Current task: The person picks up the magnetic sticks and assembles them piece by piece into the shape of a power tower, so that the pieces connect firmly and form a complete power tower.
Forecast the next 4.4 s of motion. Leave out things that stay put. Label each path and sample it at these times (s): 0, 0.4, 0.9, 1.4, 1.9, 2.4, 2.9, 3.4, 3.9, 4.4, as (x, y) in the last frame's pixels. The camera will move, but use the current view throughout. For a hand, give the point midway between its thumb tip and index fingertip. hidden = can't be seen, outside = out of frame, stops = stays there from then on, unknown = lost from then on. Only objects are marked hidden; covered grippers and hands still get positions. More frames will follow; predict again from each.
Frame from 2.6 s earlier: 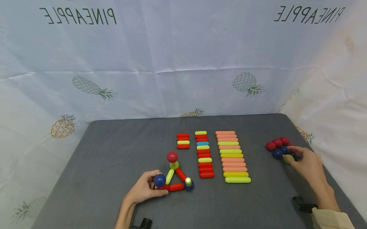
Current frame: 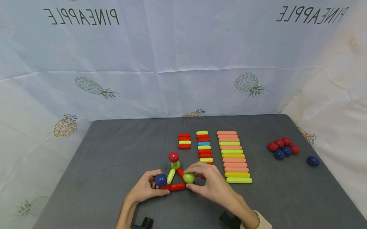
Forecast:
long lime green magnetic stick: (239, 180) (239, 180) (236, 181) (236, 186) (218, 171) (175, 162) (177, 175) (176, 179) stops
left hand: (164, 192) (163, 192) (163, 192) (163, 192) (163, 188) (166, 182) (164, 180) (162, 181) (163, 181) (166, 190)
right hand: (185, 183) (198, 179) (234, 188) (234, 193) (210, 173) (169, 164) (170, 177) (171, 182) (170, 182) (183, 176)

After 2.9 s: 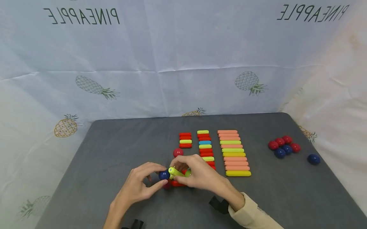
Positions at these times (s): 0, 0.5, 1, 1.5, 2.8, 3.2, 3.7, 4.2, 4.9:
magnetic stick and ball tower: (177, 176) (175, 175) (175, 174) (179, 174) (171, 171) (173, 174) (176, 176) stops
green magnetic ball: hidden hidden hidden (194, 175) (169, 181) (163, 185) (162, 183) stops
long lime green magnetic stick: (179, 174) (178, 178) (178, 179) (179, 180) (164, 169) (165, 173) (171, 174) stops
long yellow magnetic stick: (239, 173) (239, 173) (239, 173) (239, 173) (239, 175) (237, 180) (228, 178) (194, 168) (177, 179)
left hand: (165, 179) (164, 180) (165, 181) (168, 189) (166, 177) (168, 180) (172, 182) (164, 177) (165, 185)
right hand: (172, 176) (172, 181) (171, 181) (185, 175) (230, 179) (232, 183) (220, 181) (184, 166) (169, 179)

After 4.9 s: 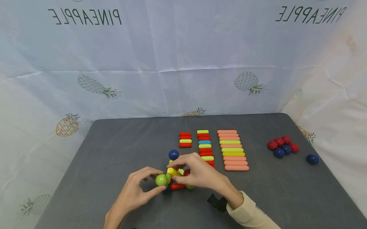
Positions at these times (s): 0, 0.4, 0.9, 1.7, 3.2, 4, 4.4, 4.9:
green magnetic ball: (161, 180) (162, 180) (162, 181) (160, 178) (165, 159) (180, 152) stops
long lime green magnetic stick: (170, 169) (170, 168) (170, 168) (170, 167) (178, 169) (187, 169) hidden hidden
long yellow magnetic stick: (175, 173) (178, 180) (177, 182) (176, 181) (168, 173) (173, 169) (175, 167) (176, 167)
long salmon pink magnetic stick: (236, 168) (236, 168) (236, 168) (236, 168) (236, 173) (190, 161) (184, 173) (187, 177)
left hand: (164, 183) (164, 184) (165, 185) (167, 188) (173, 184) (173, 186) (174, 186) (170, 180)
right hand: (169, 177) (171, 185) (170, 187) (198, 165) (230, 178) (174, 173) (174, 182) (174, 184)

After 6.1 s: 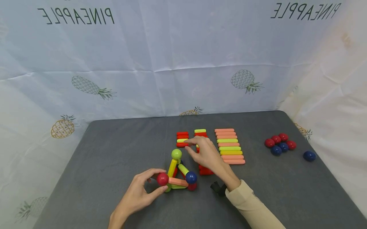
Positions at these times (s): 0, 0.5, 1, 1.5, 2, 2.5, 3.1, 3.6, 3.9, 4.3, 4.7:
magnetic stick and ball tower: (177, 174) (177, 174) (177, 174) (177, 174) (174, 173) (173, 172) (170, 172) (167, 171) (168, 171) (172, 175) (177, 178)
green magnetic ball: (177, 155) (176, 154) (176, 154) (176, 154) (176, 154) (176, 154) (176, 153) (177, 153) (177, 154) (184, 163) (191, 169)
long lime green magnetic stick: (183, 169) (183, 169) (183, 170) (184, 169) hidden hidden (179, 170) (175, 170) (175, 171) (179, 180) (183, 185)
long yellow magnetic stick: (172, 168) (172, 168) (172, 168) (172, 168) (173, 166) (172, 167) (168, 165) (167, 162) (167, 163) (172, 168) (178, 172)
short red magnetic stick: (182, 145) (182, 146) (185, 151) (189, 150) (178, 176) (177, 179) (167, 176) (161, 172) (161, 172) (163, 176) (168, 180)
short lime green magnetic stick: (182, 141) (182, 141) (182, 141) (182, 141) (182, 141) (182, 141) (182, 141) (182, 141) (183, 140) (184, 149) (185, 153)
left hand: (167, 182) (166, 181) (167, 182) (167, 182) (167, 182) (167, 182) (155, 173) (159, 166) (163, 167) (167, 172) (171, 177)
right hand: (184, 148) (181, 148) (182, 154) (182, 154) (170, 183) (171, 185) (175, 168) (183, 143) (181, 143) (180, 150) (181, 154)

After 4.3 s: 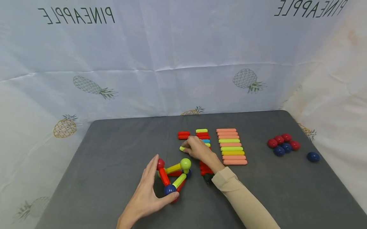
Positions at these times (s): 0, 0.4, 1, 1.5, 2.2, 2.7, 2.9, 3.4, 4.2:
magnetic stick and ball tower: (173, 176) (178, 179) (178, 180) (178, 180) (178, 180) (177, 183) (175, 183) stops
green magnetic ball: (185, 164) (192, 170) hidden hidden hidden (189, 170) (186, 167) (180, 166) (181, 164)
long lime green magnetic stick: (179, 181) (184, 186) (184, 187) (184, 187) (184, 188) (184, 187) (183, 185) (183, 183) (182, 181)
long yellow magnetic stick: (173, 169) (179, 173) (178, 174) (177, 174) (175, 175) (176, 177) (173, 177) (170, 180) (171, 177)
short red magnetic stick: (164, 177) (169, 181) (169, 181) (169, 181) (169, 181) (169, 185) stops
short lime green magnetic stick: (185, 149) (186, 153) (178, 164) (181, 168) (179, 169) (175, 171) (172, 172) (169, 174) (169, 172)
short red magnetic stick: (183, 137) (183, 137) (183, 137) (183, 137) (183, 137) (183, 137) (183, 138) (183, 143) (185, 147)
right hand: (181, 151) (182, 155) (172, 167) (173, 171) (172, 174) (181, 138) (181, 139) (181, 144) (181, 151)

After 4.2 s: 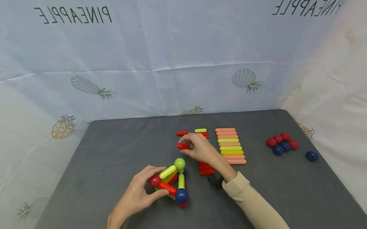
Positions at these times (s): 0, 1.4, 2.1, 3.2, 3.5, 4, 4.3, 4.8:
magnetic stick and ball tower: (173, 182) (173, 173) (172, 172) (173, 172) (173, 172) (174, 172) (175, 172) (178, 173)
green magnetic ball: (180, 164) (189, 169) hidden hidden hidden hidden (192, 176) (193, 173)
long lime green magnetic stick: (181, 181) (174, 180) hidden (178, 182) (178, 182) (176, 182) (178, 181) (181, 184)
long yellow magnetic stick: (170, 177) hidden hidden (174, 168) (174, 168) (176, 168) (178, 169) (180, 169)
short red magnetic stick: (168, 188) (168, 164) (168, 164) (169, 165) (169, 165) (170, 165) (169, 165) (169, 170)
short lime green magnetic stick: (167, 172) (177, 157) (178, 157) (180, 160) (180, 160) (181, 160) (180, 160) (182, 164)
short red magnetic stick: (184, 147) (175, 174) (174, 177) (176, 178) (176, 177) (177, 178) (178, 177) (180, 179)
left hand: (168, 183) (167, 175) stops
right hand: (180, 151) (170, 181) (171, 181) (177, 180) (177, 181) (176, 183) (177, 182) (182, 139)

